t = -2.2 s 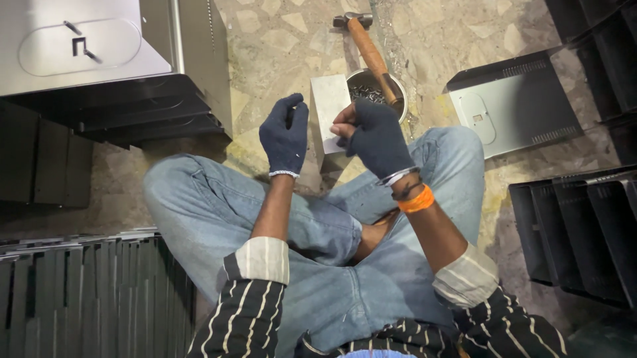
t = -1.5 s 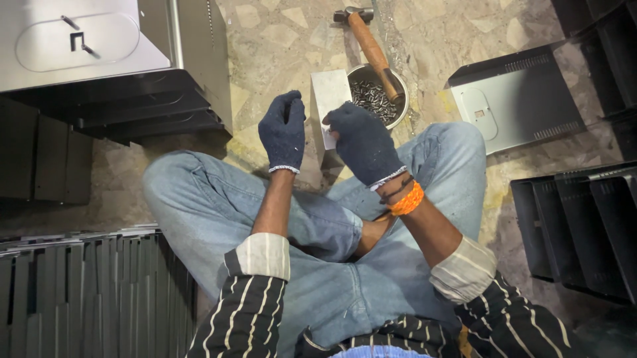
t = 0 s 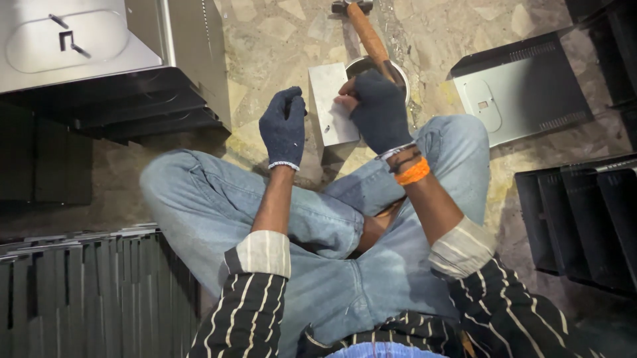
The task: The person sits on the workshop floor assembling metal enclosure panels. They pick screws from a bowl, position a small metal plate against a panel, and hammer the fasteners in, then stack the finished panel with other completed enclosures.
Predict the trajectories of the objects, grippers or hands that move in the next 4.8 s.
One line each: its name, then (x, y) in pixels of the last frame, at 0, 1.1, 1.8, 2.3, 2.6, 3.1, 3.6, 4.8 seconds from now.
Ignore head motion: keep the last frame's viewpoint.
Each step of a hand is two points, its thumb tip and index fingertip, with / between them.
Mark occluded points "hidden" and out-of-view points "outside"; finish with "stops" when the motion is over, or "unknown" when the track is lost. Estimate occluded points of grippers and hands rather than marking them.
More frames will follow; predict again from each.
vented metal cover with square cutout: (520, 89) (520, 89) (548, 94) (574, 10) outside (393, 16) (333, 49) (324, 63)
left hand: (298, 98)/(298, 92) (290, 98)/(292, 90) (495, 124)/(499, 118) (499, 120)/(508, 117) (489, 80)/(509, 79) (326, 69)/(334, 53) (276, 73)/(281, 59) (275, 92)/(277, 77)
right hand: (338, 98)/(344, 94) (388, 99)/(396, 86) (500, 144)/(512, 145) (568, 52)/(600, 23) (623, 16)/outside (594, 52)/(508, 41) (415, 119)/(419, 70) (401, 111)/(397, 87)

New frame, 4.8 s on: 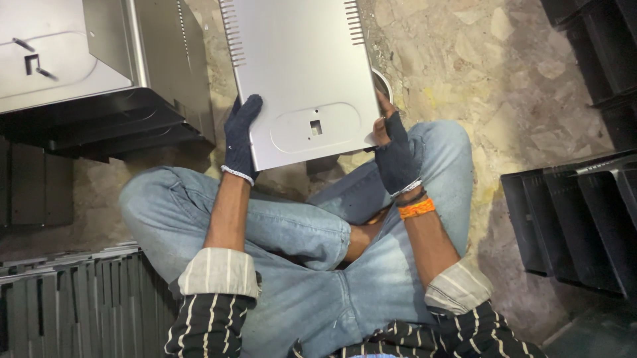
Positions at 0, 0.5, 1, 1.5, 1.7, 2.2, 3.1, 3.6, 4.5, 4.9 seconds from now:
wooden-handled hammer: hidden hidden hidden hidden hidden hidden hidden (416, 31) (364, 146) (359, 145)
right hand: (380, 118)/(377, 93) (377, 115)/(375, 94) (383, 114)/(378, 92) (378, 118)/(378, 88) (383, 116)/(380, 90) (384, 114)/(381, 91) (360, 88)/(363, 85) (408, 106)/(407, 75) (346, 158)/(364, 150) (342, 157)/(362, 153)

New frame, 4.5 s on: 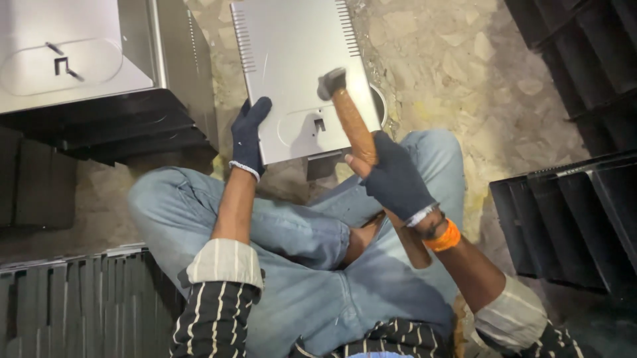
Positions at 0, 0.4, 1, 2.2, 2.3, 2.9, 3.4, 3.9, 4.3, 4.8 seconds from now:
wooden-handled hammer: (363, 147) (358, 147) (363, 144) (354, 175) (359, 174) (370, 169) (362, 170) (372, 150) (369, 152) (450, 95)
right hand: (348, 155)/(364, 149) (344, 156)/(362, 153) (347, 155)/(364, 148) (349, 177)/(359, 167) (347, 174)/(360, 165) (351, 179)/(369, 172) (349, 182)/(363, 183) (357, 149)/(378, 151) (354, 160)/(373, 159) (376, 145)/(386, 138)

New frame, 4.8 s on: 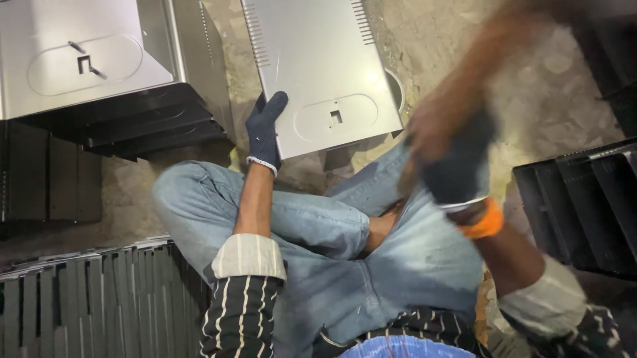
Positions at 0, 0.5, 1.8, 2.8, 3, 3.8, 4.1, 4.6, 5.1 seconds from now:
wooden-handled hammer: (473, 75) (557, 60) (406, 37) (392, 54) stops
vented metal cover with square cutout: (317, 64) (319, 63) (321, 73) (326, 72) (356, 44) (9, 5) (5, 11) outside (13, 6)
stack of metal covers with studs: (132, 73) (132, 73) (132, 73) (132, 73) (132, 73) (132, 73) (132, 73) (108, 82) (94, 81)
left hand: (282, 97)/(279, 85) (284, 96)/(281, 83) (284, 101)/(285, 93) (276, 97)/(286, 91) (276, 63)/(286, 39) (1, 36)/(7, 23) outside (171, 66)/(75, 47) (151, 51)/(68, 42)
right hand: (393, 131)/(403, 123) (399, 142)/(424, 118) (399, 43)/(399, 47) (378, 106)/(378, 91) (413, 93)/(401, 75) (103, 4)/outside outside (199, 121)/(202, 103) (220, 105)/(203, 103)

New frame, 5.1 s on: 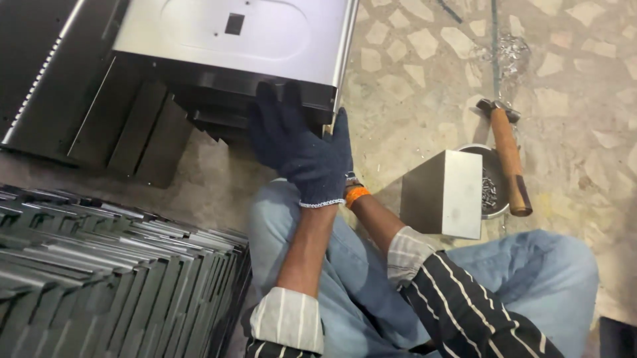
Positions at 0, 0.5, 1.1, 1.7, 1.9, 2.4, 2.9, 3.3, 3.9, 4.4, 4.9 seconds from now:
vented metal cover with square cutout: (239, 18) (217, 8) outside (336, 28) stops
stack of metal covers with studs: (249, 89) (235, 83) (212, 59) (246, 71) stops
rectangular metal block: (462, 194) (462, 194) (462, 194) (462, 194) (505, 236) (511, 235) (494, 227) (508, 241) stops
left hand: (339, 109)/(288, 83) (328, 102)/(265, 77) (314, 117)/(254, 117) (449, 175)/(431, 154) (467, 189)/(461, 175) (459, 214)/(452, 182) (443, 200)/(442, 183) (454, 206)/(452, 188) (445, 202)/(443, 188) (439, 197)/(439, 183) (438, 192)/(437, 179)
right hand: (329, 144)/(314, 134) (320, 136)/(302, 128) (298, 138)/(305, 110) (481, 171)/(493, 149) (503, 206)/(507, 201) (460, 213)/(473, 201) (478, 210)/(479, 209) (535, 214)/(535, 210) (496, 263)/(501, 257) (519, 241)/(520, 232) (529, 251)/(539, 234)

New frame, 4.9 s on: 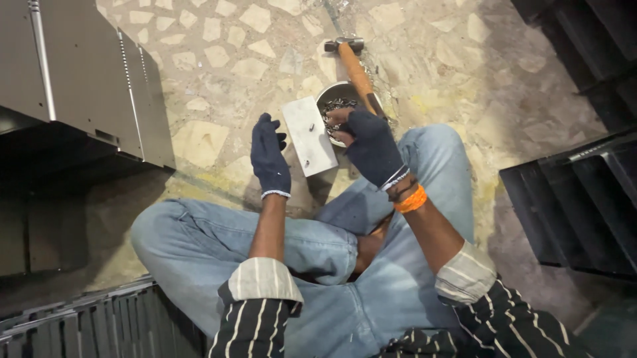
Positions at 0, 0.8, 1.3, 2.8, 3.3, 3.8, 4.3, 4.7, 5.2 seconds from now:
stack of dark vented metal covers: (577, 206) (577, 206) (577, 206) (596, 212) (536, 159) (522, 77) (591, 61) stops
vented metal cover: hidden hidden outside outside (634, 109) (590, 20) outside outside (547, 22)
small metal screw: (312, 128) (314, 123) (348, 135) stops
left hand: (266, 127)/(268, 116) (267, 129)/(268, 119) (289, 116)/(285, 96) (487, 160)/(489, 158) (457, 144)/(452, 126) (462, 139)/(444, 121) (526, 89)/(517, 80) (625, 20)/(602, 43) (488, 62)/(496, 50)
right hand: (333, 133)/(329, 116) (316, 127)/(315, 117) (419, 130)/(424, 124) (498, 253)/(505, 265) (465, 227)/(473, 235) (462, 161)/(480, 160) (556, 143)/(558, 143) outside (614, 116)/(585, 104)

